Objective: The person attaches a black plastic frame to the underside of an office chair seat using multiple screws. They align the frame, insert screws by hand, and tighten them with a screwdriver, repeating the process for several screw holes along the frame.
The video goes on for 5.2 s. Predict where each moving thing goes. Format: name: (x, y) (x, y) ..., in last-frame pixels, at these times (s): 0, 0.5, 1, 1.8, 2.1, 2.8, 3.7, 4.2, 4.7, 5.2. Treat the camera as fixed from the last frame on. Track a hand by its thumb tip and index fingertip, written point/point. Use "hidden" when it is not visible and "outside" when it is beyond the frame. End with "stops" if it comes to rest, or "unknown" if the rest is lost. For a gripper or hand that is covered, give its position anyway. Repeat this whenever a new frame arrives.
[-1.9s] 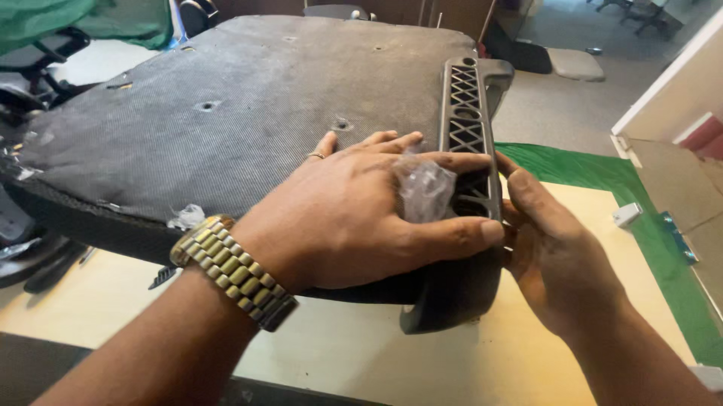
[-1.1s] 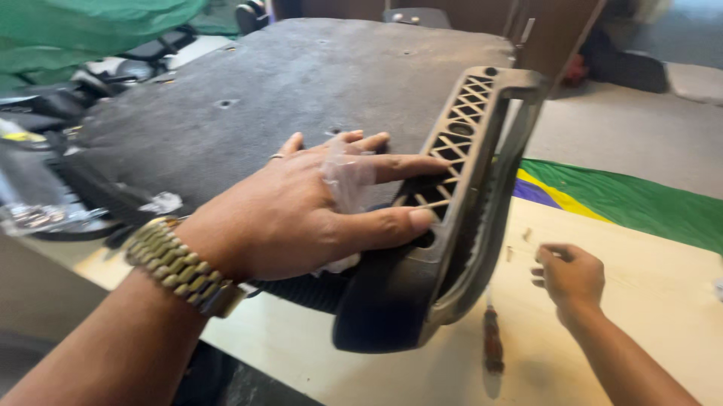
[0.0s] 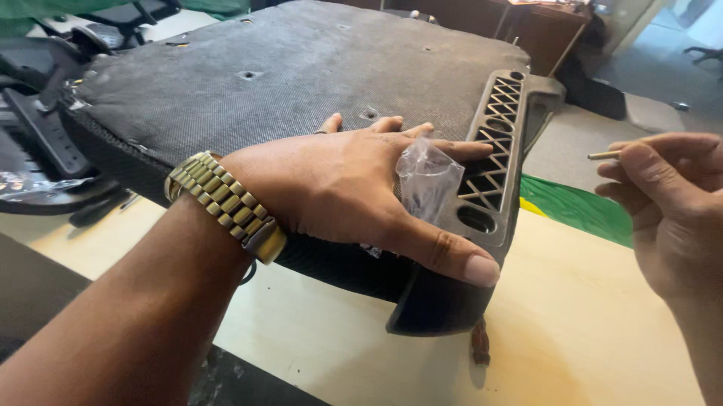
black plastic lattice frame: (488, 180) (439, 166) (427, 154) (431, 166) (434, 163) (428, 163) (448, 161) (461, 170) (453, 166) (438, 166)
crumpled clear plastic wrap: (428, 183) (432, 182) (434, 182) (429, 189) (433, 191) (429, 191) (424, 187) (421, 183) (421, 190) (420, 199)
brass screw: (606, 155) (496, 207) (458, 220) (459, 226) (454, 228) (445, 227) (445, 212) (458, 209) (449, 220) (445, 223)
left hand: (463, 280)/(471, 149) (425, 287)/(442, 139) (417, 285)/(438, 134) (419, 294)/(439, 143) (420, 294)/(440, 147) (417, 294)/(436, 147) (432, 290)/(437, 141) (437, 286)/(449, 150) (431, 291)/(442, 146) (399, 305)/(444, 153)
right hand: (638, 149)/(635, 156) (524, 197)/(525, 174) (490, 229)/(469, 213) (489, 235)/(460, 211) (477, 244)/(469, 227) (455, 231)/(457, 215) (452, 238)/(438, 196) (469, 235)/(478, 215) (465, 237)/(470, 212) (461, 237)/(449, 219)

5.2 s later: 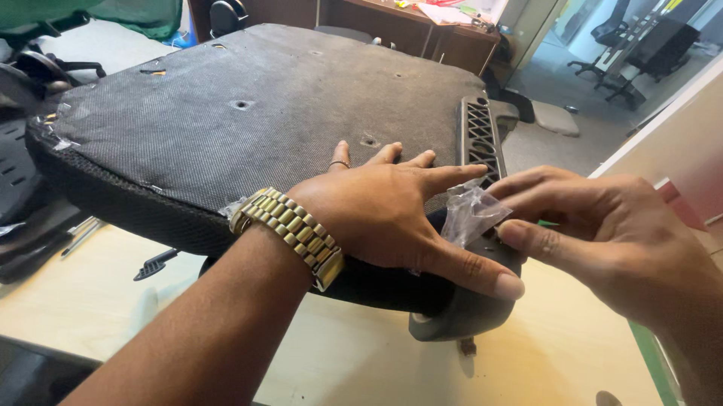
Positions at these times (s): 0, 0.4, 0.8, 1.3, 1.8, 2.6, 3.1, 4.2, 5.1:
black plastic lattice frame: (486, 185) (479, 187) (476, 184) (468, 175) (470, 176) (477, 182) (474, 165) (479, 191) (474, 198)
crumpled clear plastic wrap: (471, 213) (470, 217) (470, 215) (476, 212) (477, 219) (468, 221) (473, 226) (631, 179) hidden
left hand: (488, 301)/(471, 173) (483, 302)/(467, 172) (483, 301)/(464, 171) (496, 293)/(462, 169) (484, 297)/(464, 170) (480, 295)/(464, 173) (459, 313)/(470, 183) (468, 329)/(470, 179) (427, 288)/(434, 204)
right hand: (515, 241)/(496, 227) (494, 237)/(496, 231) (499, 236)/(487, 219) (494, 225)/(493, 207) (496, 230)/(505, 226) (491, 233)/(509, 237) (463, 266)/(449, 228) (628, 201)/(589, 264) (559, 255)/(547, 238)

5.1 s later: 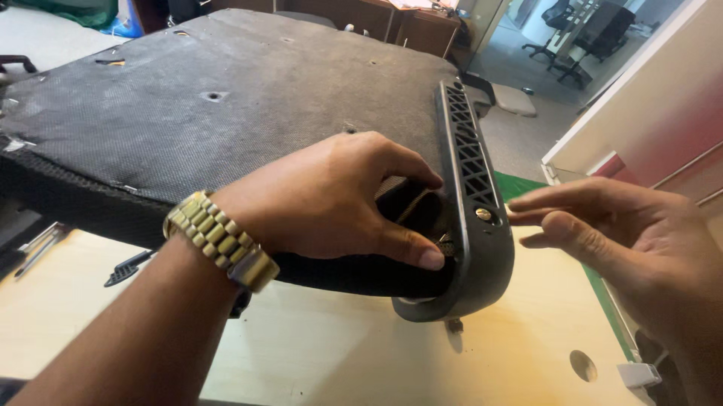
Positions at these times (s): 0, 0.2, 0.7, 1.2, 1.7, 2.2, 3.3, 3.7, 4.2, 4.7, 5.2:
left hand: (435, 270)/(432, 187) (443, 264)/(449, 224) (431, 243)/(435, 238) (421, 285)/(428, 251) (421, 288)/(425, 273) (423, 246)/(415, 231) (449, 242)/(435, 237) (432, 266)/(432, 260) (432, 234)/(419, 207) (429, 277)/(421, 272) (424, 267)/(415, 254)
right hand: (550, 230)/(536, 215) (519, 241)/(510, 207) (514, 237)/(503, 203) (462, 267)/(467, 198) (449, 274)/(463, 193) (455, 267)/(465, 190) (450, 268)/(471, 185) (452, 276)/(473, 184) (453, 274)/(478, 182) (461, 273)/(488, 178) (459, 269)/(486, 177)

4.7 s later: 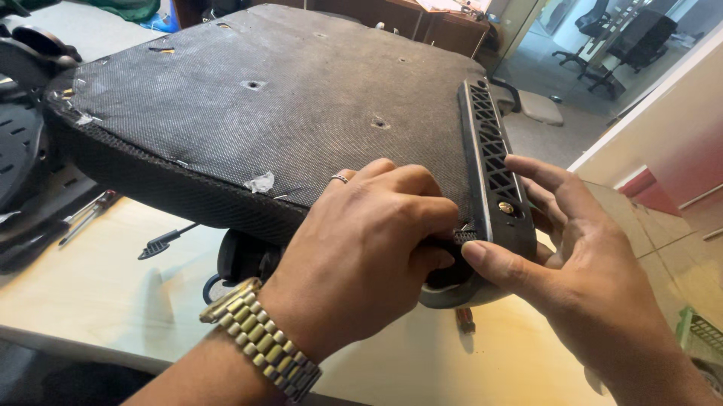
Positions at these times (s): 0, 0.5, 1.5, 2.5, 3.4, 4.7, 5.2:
left hand: (447, 253)/(440, 248) (442, 245)/(434, 232) (476, 240)/(453, 221) (463, 227)/(475, 183) (466, 239)/(470, 229) (438, 242)/(431, 234) (434, 229)/(426, 225)
right hand: (477, 253)/(507, 167) (476, 249)/(505, 166) (481, 254)/(508, 160) (479, 252)/(519, 151) (480, 253)/(526, 152) (475, 254)/(533, 146) (477, 252)/(535, 146)

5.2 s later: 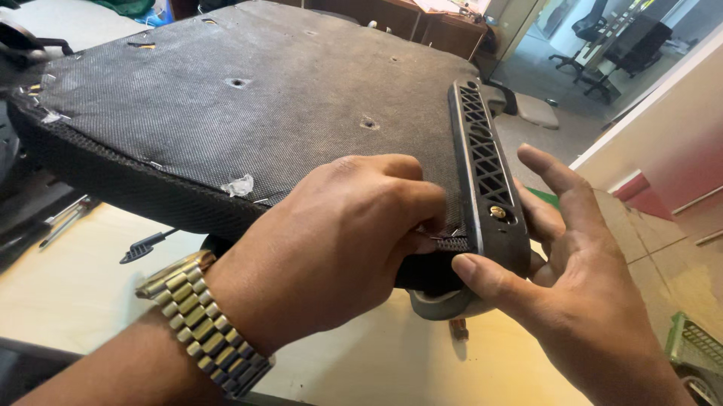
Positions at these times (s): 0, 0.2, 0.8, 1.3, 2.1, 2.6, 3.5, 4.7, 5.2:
black plastic lattice frame: (488, 177) (488, 177) (492, 178) (494, 178) (492, 180) (488, 178) (491, 182) (490, 159) (492, 165)
left hand: (424, 241)/(416, 238) (422, 239)/(412, 238) (429, 253)/(428, 237) (448, 213)/(433, 200) (441, 262)/(421, 257) (437, 284)/(453, 186) (504, 317)/(418, 180) (509, 199)/(468, 132) (511, 197)/(475, 135)
right hand: (469, 265)/(529, 155) (470, 266)/(529, 157) (470, 266)/(528, 157) (472, 268)/(530, 157) (474, 291)/(516, 168) (528, 247)/(515, 182) (504, 221)/(508, 215) (456, 250)/(456, 230) (458, 244)/(457, 239)

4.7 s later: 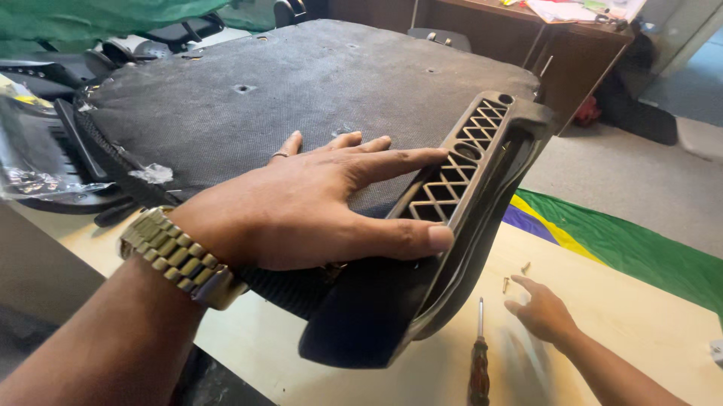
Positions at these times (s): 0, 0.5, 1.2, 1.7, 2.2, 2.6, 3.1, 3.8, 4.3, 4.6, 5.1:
black plastic lattice frame: (446, 189) (455, 198) (432, 190) (431, 193) (419, 192) (421, 191) (423, 192) (431, 195) (434, 195) stops
brass screw: (506, 285) (514, 292) (491, 239) (451, 144) (433, 145) (424, 146) (442, 150) (448, 154) (451, 152) (445, 147) (442, 147)
left hand: (428, 242)/(434, 153) (441, 241)/(445, 159) (397, 163)/(422, 121) (422, 205)/(420, 140) (394, 195)/(397, 151) (393, 198)/(397, 152) (398, 203)/(403, 149) (404, 213)/(408, 158) (412, 216)/(411, 158) stops
right hand: (510, 303)/(517, 279) (513, 296)/(514, 290) (552, 201)/(559, 197) (464, 124)/(473, 119) (447, 129)/(456, 123) (440, 129)/(449, 120) (460, 155)/(464, 140) (457, 161)/(459, 152) (466, 157)/(463, 130) (455, 147)/(465, 147) (453, 142)/(458, 142)

